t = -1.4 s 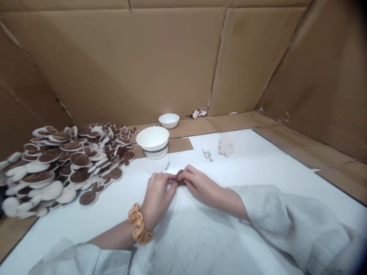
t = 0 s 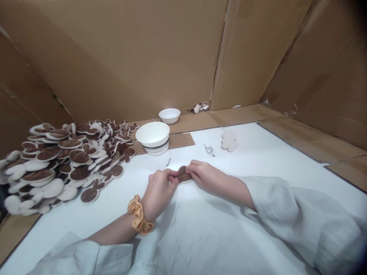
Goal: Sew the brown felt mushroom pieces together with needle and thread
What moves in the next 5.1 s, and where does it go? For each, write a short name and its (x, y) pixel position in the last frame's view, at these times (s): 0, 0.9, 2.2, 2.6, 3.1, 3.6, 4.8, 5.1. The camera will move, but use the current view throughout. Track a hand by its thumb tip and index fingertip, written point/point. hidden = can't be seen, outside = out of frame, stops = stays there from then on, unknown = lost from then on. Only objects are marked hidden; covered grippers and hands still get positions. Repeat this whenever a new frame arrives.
left hand: (175, 180)/(179, 176) (179, 178)/(182, 178) (181, 177)/(182, 174) (179, 177)/(180, 176) (182, 177)/(183, 172) (177, 179)/(179, 175) (182, 179)/(185, 180) (183, 177)/(185, 182)
right hand: (193, 172)/(188, 181) (189, 177)/(191, 179) (187, 177)/(190, 175) (187, 182)/(183, 172) (187, 176)/(184, 171) (190, 172)/(185, 177) (193, 176)/(190, 179) (193, 175)/(192, 181)

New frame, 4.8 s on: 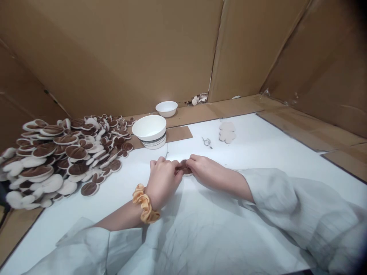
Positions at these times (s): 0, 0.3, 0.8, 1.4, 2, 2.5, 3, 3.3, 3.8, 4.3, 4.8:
brown and white felt piece: (183, 167) (184, 167) (184, 165) (182, 162) (183, 165) (185, 167) (184, 166) (182, 165) (184, 161) (185, 142) (172, 140)
left hand: (179, 172)/(182, 172) (180, 169)/(182, 175) (180, 166)/(181, 170) (180, 166)/(180, 170) (183, 167)/(180, 170) (181, 167)/(180, 170) (182, 166)/(179, 169) (181, 166)/(177, 171) (150, 152)/(150, 156) (171, 153)/(170, 156) (163, 152)/(165, 160)
right hand: (190, 168)/(187, 171) (190, 167)/(189, 173) (193, 159)/(192, 163) (186, 167)/(187, 167) (183, 168)/(187, 171) (186, 166)/(189, 170) (183, 166)/(186, 170) (184, 167)/(184, 169) (185, 162)/(187, 166) (186, 148)/(186, 149) (172, 144)/(172, 144)

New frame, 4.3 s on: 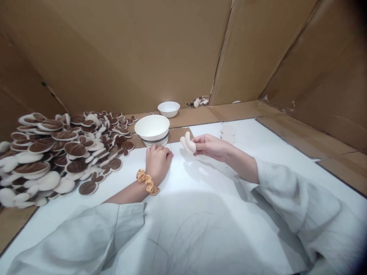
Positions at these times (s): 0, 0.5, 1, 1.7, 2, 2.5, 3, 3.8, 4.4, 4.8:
brown and white felt piece: (189, 144) (175, 141) (166, 141) (166, 140) (167, 140) (166, 140) (167, 140) (166, 140) (168, 141) (165, 156)
needle with thread: hidden hidden hidden hidden hidden hidden hidden (172, 162) (160, 164) (155, 163)
left hand: (173, 154)/(172, 157) (166, 152)/(167, 161) (167, 158)/(169, 165) (154, 169)/(155, 176) (154, 178)/(151, 192) (141, 165)/(142, 172) (192, 181)/(196, 179) (173, 161)/(172, 164) (157, 167)/(158, 172) (151, 168)/(154, 170)
right hand: (189, 149)/(189, 150) (175, 145)/(175, 145) (166, 144)/(164, 143) (170, 145)/(174, 143) (170, 144)/(173, 143) (168, 145)/(171, 144) (170, 144)/(175, 142) (170, 146)/(176, 144) (169, 147)/(170, 146) (166, 162)/(165, 161)

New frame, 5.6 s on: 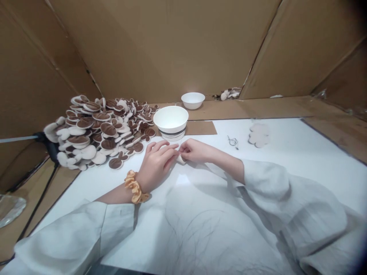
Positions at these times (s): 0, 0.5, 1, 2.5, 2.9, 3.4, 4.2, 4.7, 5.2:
brown and white felt piece: (180, 156) (176, 156) (179, 152) (176, 156) (173, 159) (173, 153) (176, 153) (169, 159) (173, 150)
large white bowl: (171, 119) (171, 119) (171, 119) (171, 119) (171, 119) (171, 119) (171, 119) (163, 125) (164, 126)
left hand: (175, 156)/(179, 157) (171, 150)/(173, 155) (165, 154)/(168, 158) (174, 148)/(174, 153) (175, 146)/(173, 151) (170, 148)/(171, 151) (171, 152)/(174, 155) (174, 151)/(171, 156) (176, 151)/(174, 155)
right hand: (182, 157)/(182, 162) (180, 154)/(180, 159) (183, 151)/(183, 156) (182, 154)/(182, 159) (175, 159)/(177, 161) (178, 153)/(176, 156) (177, 152)/(177, 154) (174, 161)/(175, 161) (177, 152)/(177, 154)

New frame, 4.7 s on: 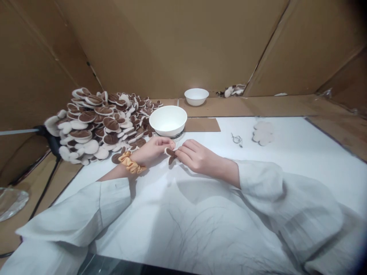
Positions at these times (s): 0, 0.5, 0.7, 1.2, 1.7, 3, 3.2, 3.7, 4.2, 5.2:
brown and white felt piece: (173, 155) (177, 146) (179, 144) (184, 142) (185, 142) (180, 149) (188, 141) (201, 131) (206, 131) (205, 130)
needle with thread: (174, 146) (175, 147) (176, 147) (177, 148) hidden hidden hidden (184, 136) (195, 138) (193, 142)
left hand: (178, 147)/(174, 152) (180, 147)/(177, 151) (179, 147)/(177, 151) (176, 147)/(177, 152) (173, 150)/(178, 149) (180, 147)/(179, 152) (182, 145)/(179, 151) (180, 147)/(182, 140) (196, 140)/(196, 143) (189, 146)/(194, 146)
right hand: (178, 157)/(178, 157) (181, 149)/(181, 150) (182, 148)/(181, 149) (182, 145)/(191, 144) (184, 147)/(185, 140) (183, 152)/(175, 146) (186, 144)/(186, 141) (194, 133)/(202, 133) (200, 134)/(206, 132) (199, 130)/(205, 128)

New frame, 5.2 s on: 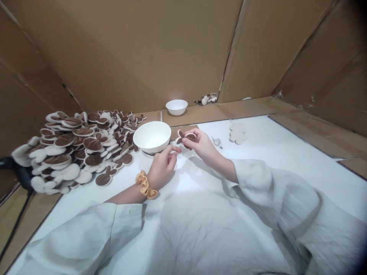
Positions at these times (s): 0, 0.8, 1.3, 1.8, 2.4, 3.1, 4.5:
brown and white felt piece: (186, 138) (187, 139) (185, 141) (185, 141) (183, 149) (179, 150) (181, 154)
needle with thread: (178, 150) (179, 147) (178, 149) (178, 150) (175, 146) (171, 140) (175, 148)
left hand: (175, 155)/(179, 154) (179, 146)/(183, 151) (181, 149)/(178, 154) (179, 153)/(178, 158) (177, 151)/(177, 153) (169, 142)/(170, 145) (173, 149)/(175, 154)
right hand: (182, 139)/(187, 136) (182, 139)/(188, 136) (180, 142)/(184, 139) (180, 143)/(185, 140) (181, 153)/(178, 153) (178, 154)/(175, 140) (180, 159)/(180, 151)

